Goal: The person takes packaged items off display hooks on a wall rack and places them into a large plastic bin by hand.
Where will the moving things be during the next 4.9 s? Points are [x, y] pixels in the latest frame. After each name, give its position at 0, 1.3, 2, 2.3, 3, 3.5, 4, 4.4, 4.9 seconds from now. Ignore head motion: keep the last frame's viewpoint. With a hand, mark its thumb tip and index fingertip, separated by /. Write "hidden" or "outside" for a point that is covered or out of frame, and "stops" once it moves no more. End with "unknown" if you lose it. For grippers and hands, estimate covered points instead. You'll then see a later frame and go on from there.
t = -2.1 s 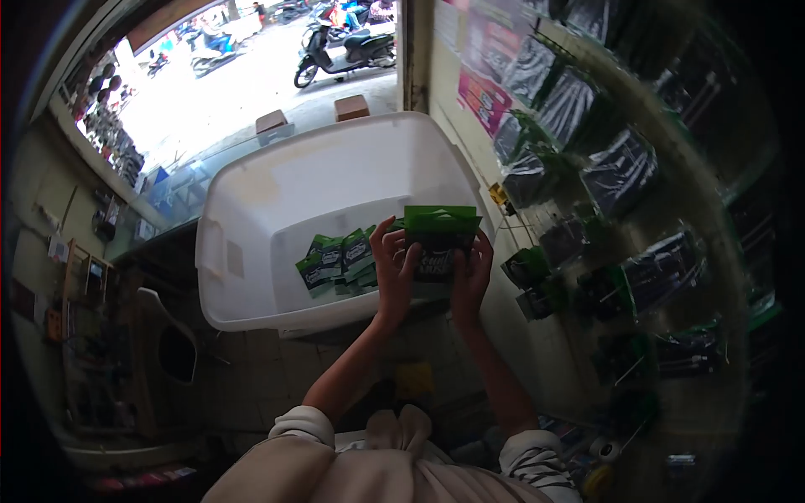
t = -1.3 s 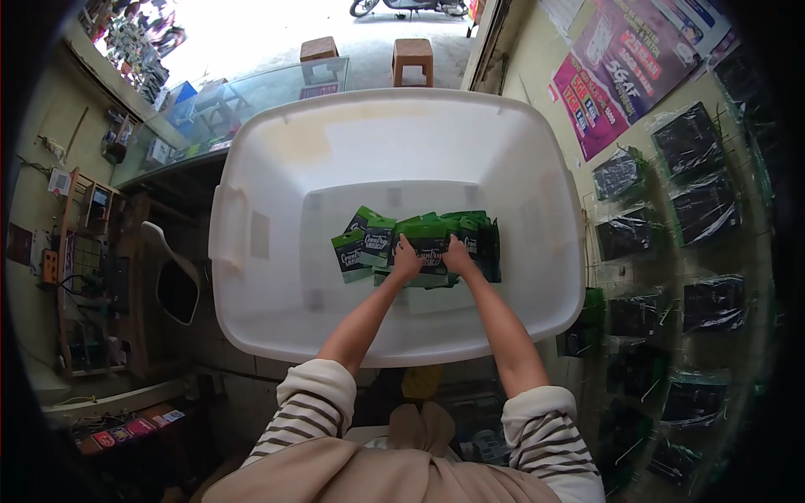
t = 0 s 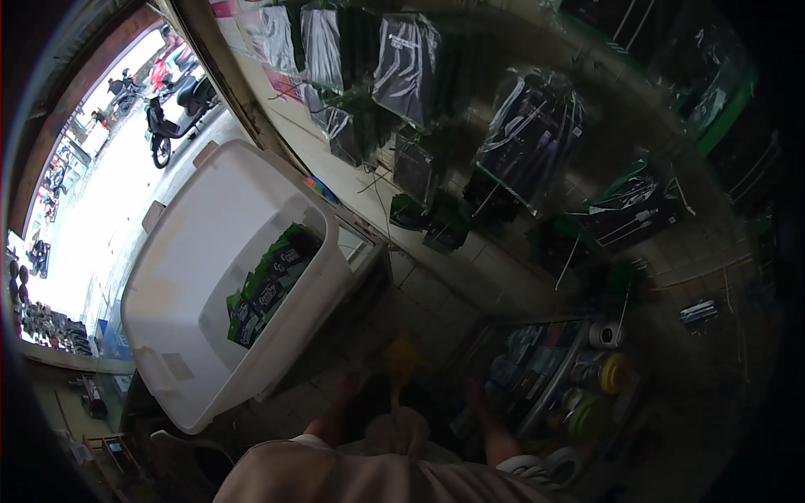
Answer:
stack of green and black packets: [445, 231] [445, 236] [422, 278] [385, 274] [222, 278] [262, 283] [258, 288] stops
left hand: [359, 373]/[358, 371] [435, 235]/[428, 216] [406, 273]/[395, 249] [376, 293]/[346, 260] [213, 291]/[190, 286] [257, 290]/[239, 292] [239, 264]/[226, 247] [360, 299]/[366, 285] [417, 255]/[416, 236]
right hand: [466, 378]/[465, 377] [455, 239]/[461, 235] [437, 272]/[444, 265] [404, 265]/[409, 254] [221, 269]/[218, 252] [262, 275]/[256, 261] [245, 249]/[239, 241] [389, 277]/[384, 272] [445, 260]/[455, 247]

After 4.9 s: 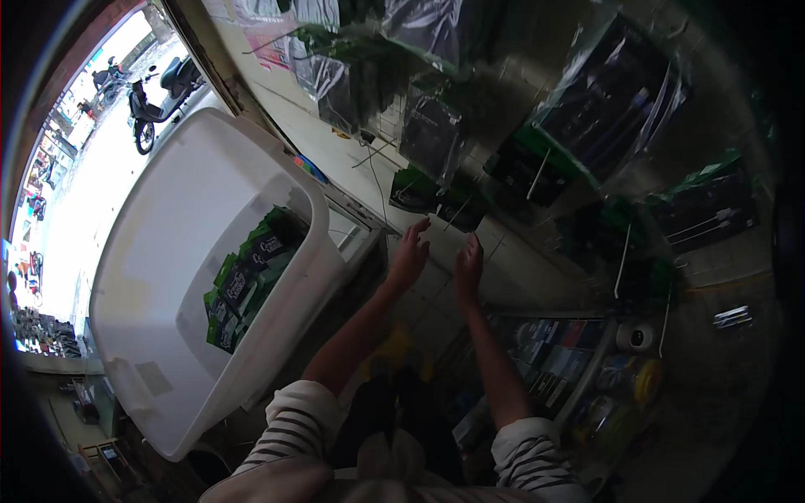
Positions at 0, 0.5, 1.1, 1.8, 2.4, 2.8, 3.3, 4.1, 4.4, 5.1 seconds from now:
stack of green and black packets: [462, 206] [464, 209] [459, 219] [386, 286] [188, 291] [235, 283] [240, 285] stops
left hand: [428, 245]/[428, 221] [447, 222]/[439, 197] [450, 221]/[443, 207] [369, 312]/[349, 300] [178, 305]/[157, 303] [230, 298]/[202, 289] [228, 288]/[204, 279] [351, 302]/[355, 276] [386, 297]/[390, 279] [449, 222]/[440, 195]
right hand: [461, 250]/[473, 234] [469, 227]/[488, 217] [469, 232]/[473, 229] [413, 289]/[424, 265] [185, 283]/[188, 262] [235, 279]/[239, 257] [239, 269]/[240, 247] [436, 302]/[429, 296] [459, 294]/[459, 281] [466, 227]/[488, 213]

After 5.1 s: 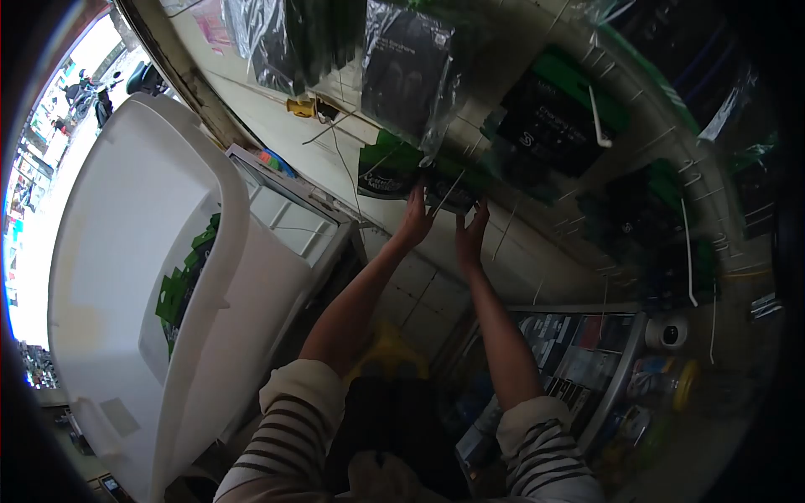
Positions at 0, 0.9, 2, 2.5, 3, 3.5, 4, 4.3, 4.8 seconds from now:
stack of green and black packets: [453, 186] [435, 225] [65, 279] [186, 277] stops
left hand: [436, 208]/[422, 174] [415, 240]/[404, 213] [59, 322]/[40, 302] [173, 299]/[154, 291] [170, 291]/[153, 283] [82, 272]/[64, 195] [403, 280]/[405, 249] [400, 254]/[401, 229] [434, 206]/[428, 172]
right hand: [458, 213]/[485, 194] [450, 240]/[464, 226] [54, 267]/[56, 222] [189, 275]/[195, 254] [187, 266]/[187, 245] [185, 209]/[172, 181] [505, 278]/[498, 262] [460, 276]/[464, 254] [467, 211]/[484, 194]

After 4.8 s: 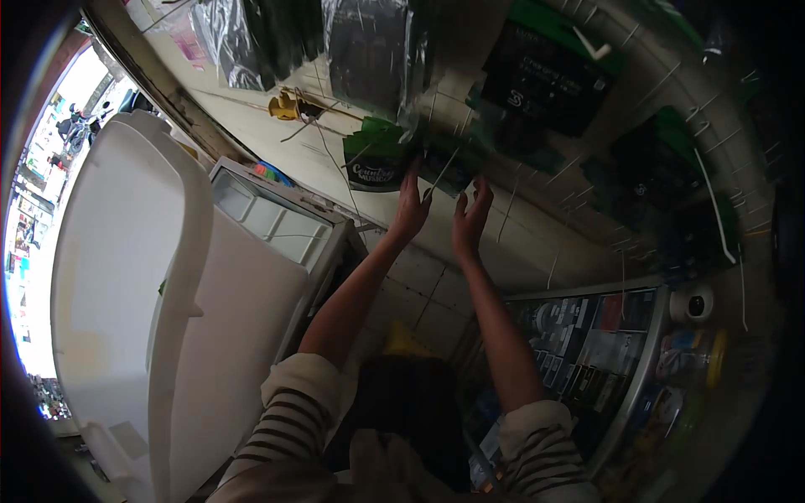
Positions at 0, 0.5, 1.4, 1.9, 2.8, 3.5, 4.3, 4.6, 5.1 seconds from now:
stack of green and black packets: [448, 165] [451, 171] [413, 264] [87, 254] [196, 306] [187, 281] stops
left hand: [429, 194]/[417, 158] [437, 173]/[424, 143] [386, 282]/[349, 237] unknown
right hand: [464, 194]/[481, 174] [470, 176]/[485, 168] [447, 261]/[466, 244] [29, 236]/[52, 167] [173, 304]/[170, 270] [52, 207]/[54, 174] [462, 269]/[464, 254] [455, 222]/[469, 199] [462, 181]/[481, 167]

